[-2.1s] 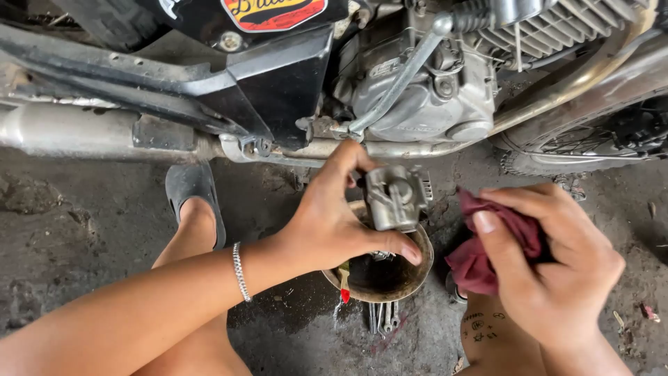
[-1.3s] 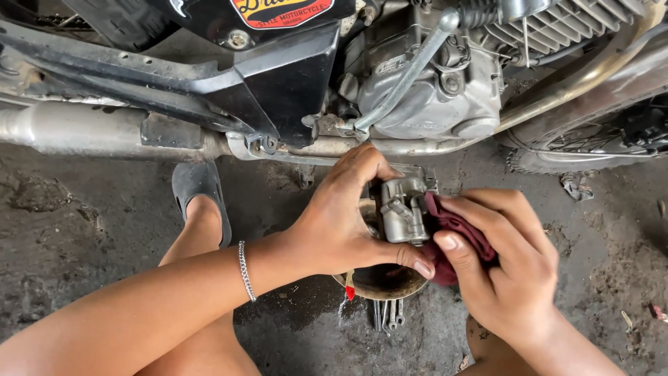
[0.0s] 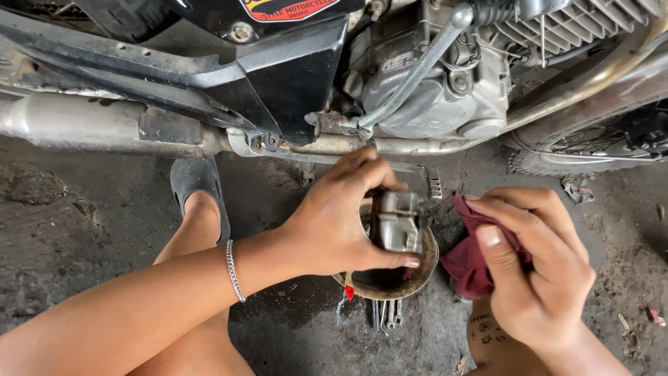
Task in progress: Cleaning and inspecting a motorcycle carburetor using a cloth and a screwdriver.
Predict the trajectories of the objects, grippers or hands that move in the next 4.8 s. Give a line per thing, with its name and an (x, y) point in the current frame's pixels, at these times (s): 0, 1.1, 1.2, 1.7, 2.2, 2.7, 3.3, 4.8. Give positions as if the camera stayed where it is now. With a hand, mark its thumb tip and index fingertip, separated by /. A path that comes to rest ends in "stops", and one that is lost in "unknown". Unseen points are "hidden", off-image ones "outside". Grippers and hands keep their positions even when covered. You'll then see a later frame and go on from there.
silver carburetor float bowl: (399, 222) (390, 232) (392, 229) (392, 231) (394, 234) (412, 248) (399, 273) (406, 263)
maroon cloth: (477, 249) (442, 239) (421, 239) (437, 240) (488, 259) (470, 244) (449, 271) (471, 278)
left hand: (411, 268)/(389, 198) (408, 259)/(383, 210) (408, 257)/(383, 207) (416, 256)/(382, 209) (417, 255)/(380, 206) (410, 302)/(442, 212) (391, 326)/(429, 245) (400, 305)/(428, 233)
right hand: (486, 226)/(476, 200) (424, 276)/(428, 252) (410, 280)/(408, 250) (422, 276)/(412, 248) (486, 266)/(487, 249) (471, 289)/(484, 236) (413, 301)/(436, 255) (450, 261)/(447, 245)

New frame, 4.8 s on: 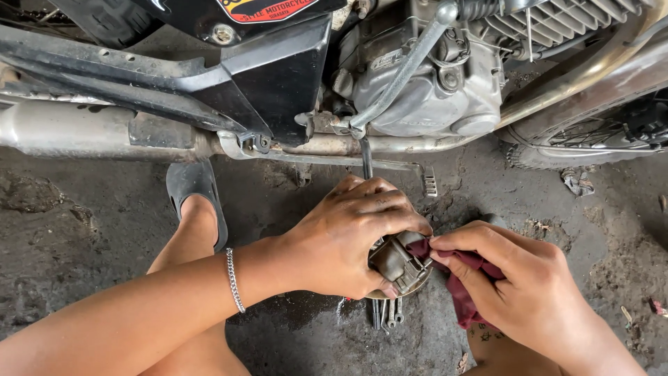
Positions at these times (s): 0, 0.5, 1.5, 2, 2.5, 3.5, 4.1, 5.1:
silver carburetor float bowl: (400, 263) (401, 250) (399, 191) (397, 200) (399, 201) (411, 202) (401, 204) (423, 225)
maroon cloth: (464, 277) (471, 287) (489, 265) (493, 267) (450, 253) (442, 252) (437, 250) (480, 250)
left hand: (394, 306)/(421, 232) (401, 308)/(422, 221) (394, 222)/(386, 166) (404, 242)/(400, 175) (415, 247)/(406, 174) (388, 203)/(405, 174) (380, 210)/(394, 173) (407, 246)/(439, 192)
right hand: (443, 260)/(439, 244) (449, 273)/(443, 261) (475, 239)/(477, 227) (481, 240)/(480, 234) (432, 269)/(426, 247) (433, 255)/(439, 238) (432, 250)/(432, 233) (464, 233)/(469, 205)

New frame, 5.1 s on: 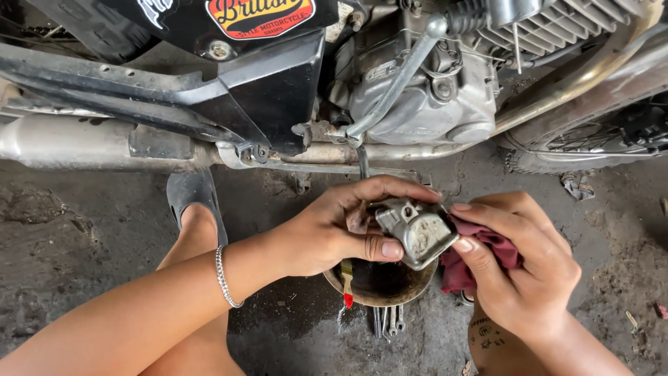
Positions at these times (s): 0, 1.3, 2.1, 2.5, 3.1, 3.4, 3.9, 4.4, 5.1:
silver carburetor float bowl: (417, 230) (412, 315) (409, 228) (477, 220) (469, 229) (471, 228) (469, 221) (441, 205) (398, 177)
maroon cloth: (475, 254) (413, 233) (373, 182) (327, 167) (334, 208) (329, 208) (335, 239) (371, 214) (368, 214)
left hand: (401, 251)/(432, 197) (383, 345)/(448, 236) (404, 248)/(396, 170) (329, 129)/(343, 139) (335, 141)/(334, 196) (339, 149)/(346, 158) (334, 152)/(341, 213) (400, 255)/(411, 169) (396, 205)/(387, 166)
right hand: (458, 237)/(463, 210) (437, 286)/(420, 235) (395, 258)/(424, 207) (475, 252)/(507, 189) (470, 258)/(495, 199) (471, 256)/(498, 199) (472, 246)/(495, 192) (447, 237)/(469, 183) (387, 257)/(405, 166)

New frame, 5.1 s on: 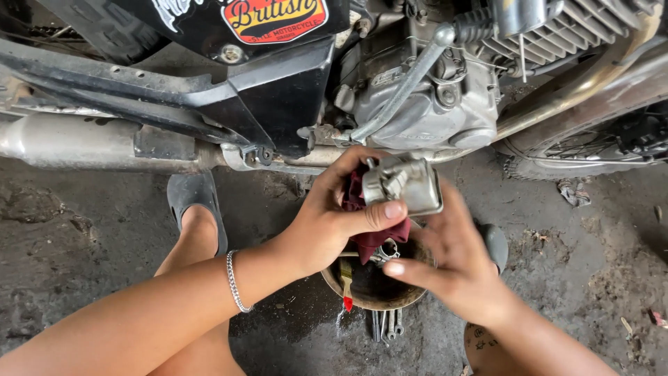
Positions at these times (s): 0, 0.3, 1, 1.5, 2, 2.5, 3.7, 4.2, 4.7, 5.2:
silver carburetor float bowl: (403, 186) (409, 185) (391, 184) (408, 208) (398, 223) (398, 226) (425, 214) (426, 228) (422, 208) (424, 215)
maroon cloth: (373, 221) (378, 220) (530, 211) (470, 237) (460, 240) (470, 267) (475, 252) (498, 245) (459, 256) (464, 252)
left hand: (401, 213)/(392, 174) (407, 209)/(400, 171) (395, 198)/(383, 172) (422, 241)/(397, 204) (419, 265)/(391, 212) (403, 275)/(393, 205) (425, 233)/(433, 188) (422, 224)/(446, 200) (399, 191)/(425, 181) (404, 205)/(427, 188)
right hand: (390, 264)/(409, 174) (389, 228)/(390, 209) (531, 205)/(563, 207) (473, 242)/(487, 227) (447, 248)/(451, 228) (464, 275)/(474, 256) (436, 251)/(463, 234) (474, 230)/(473, 223) (437, 258)/(444, 243) (455, 235)/(455, 233)

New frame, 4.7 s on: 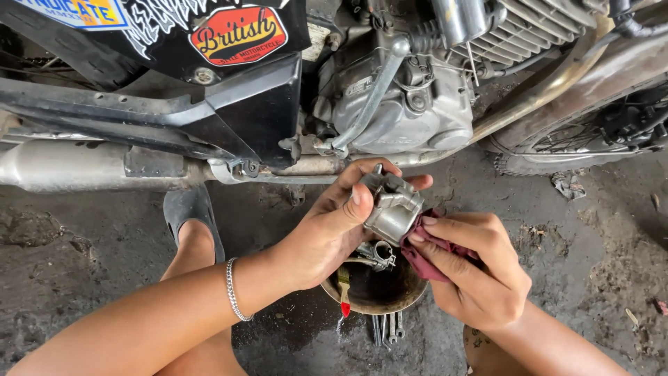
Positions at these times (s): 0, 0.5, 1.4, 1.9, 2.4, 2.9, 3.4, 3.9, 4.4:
silver carburetor float bowl: (390, 207) (393, 213) (399, 260) (446, 236) (424, 249) (422, 254) (418, 246) (406, 230) (407, 229)
maroon cloth: (433, 251) (439, 247) (455, 292) (500, 277) (486, 292) (470, 252) (474, 263) (477, 226) (472, 250)
left hand: (365, 191)/(395, 181) (371, 205)/(396, 187) (390, 248)/(415, 204) (425, 300)/(437, 199) (424, 290)/(428, 218) (421, 278)/(416, 225) (414, 265)/(411, 206) (391, 237)/(400, 219) (382, 216)/(404, 217)
right hand: (413, 254)/(417, 239) (430, 231)/(430, 229) (413, 298)/(448, 279) (452, 273)/(502, 263) (442, 293)/(481, 274) (472, 251)/(455, 215) (473, 252)/(476, 243) (492, 205)/(489, 188) (464, 240)/(467, 232)

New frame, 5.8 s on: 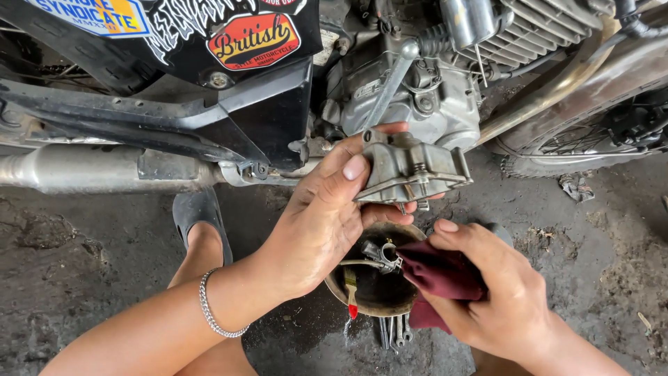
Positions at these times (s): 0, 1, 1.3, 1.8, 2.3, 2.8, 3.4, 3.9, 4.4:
silver carburetor float bowl: (411, 170) (432, 191) (429, 191) (386, 172) (381, 175) (360, 168) (343, 181) (334, 189) (328, 198)
maroon cloth: (438, 278) (401, 287) (403, 290) (408, 285) (400, 307) (398, 351) (407, 335) (410, 323) (412, 320)
left hand: (359, 163)/(402, 134) (382, 184)/(423, 159) (379, 182)/(418, 161) (343, 155)/(378, 148) (338, 161)/(375, 148) (319, 154)/(357, 141) (317, 152)/(345, 155) (316, 155)/(344, 164) (311, 162)/(346, 144)
right hand: (421, 279)/(448, 232) (392, 275)/(421, 211) (389, 273)/(420, 211) (409, 269)/(411, 216) (398, 294)/(389, 254) (388, 333)/(362, 325) (382, 324)/(371, 304) (388, 308)/(372, 293) (386, 311)/(373, 292)

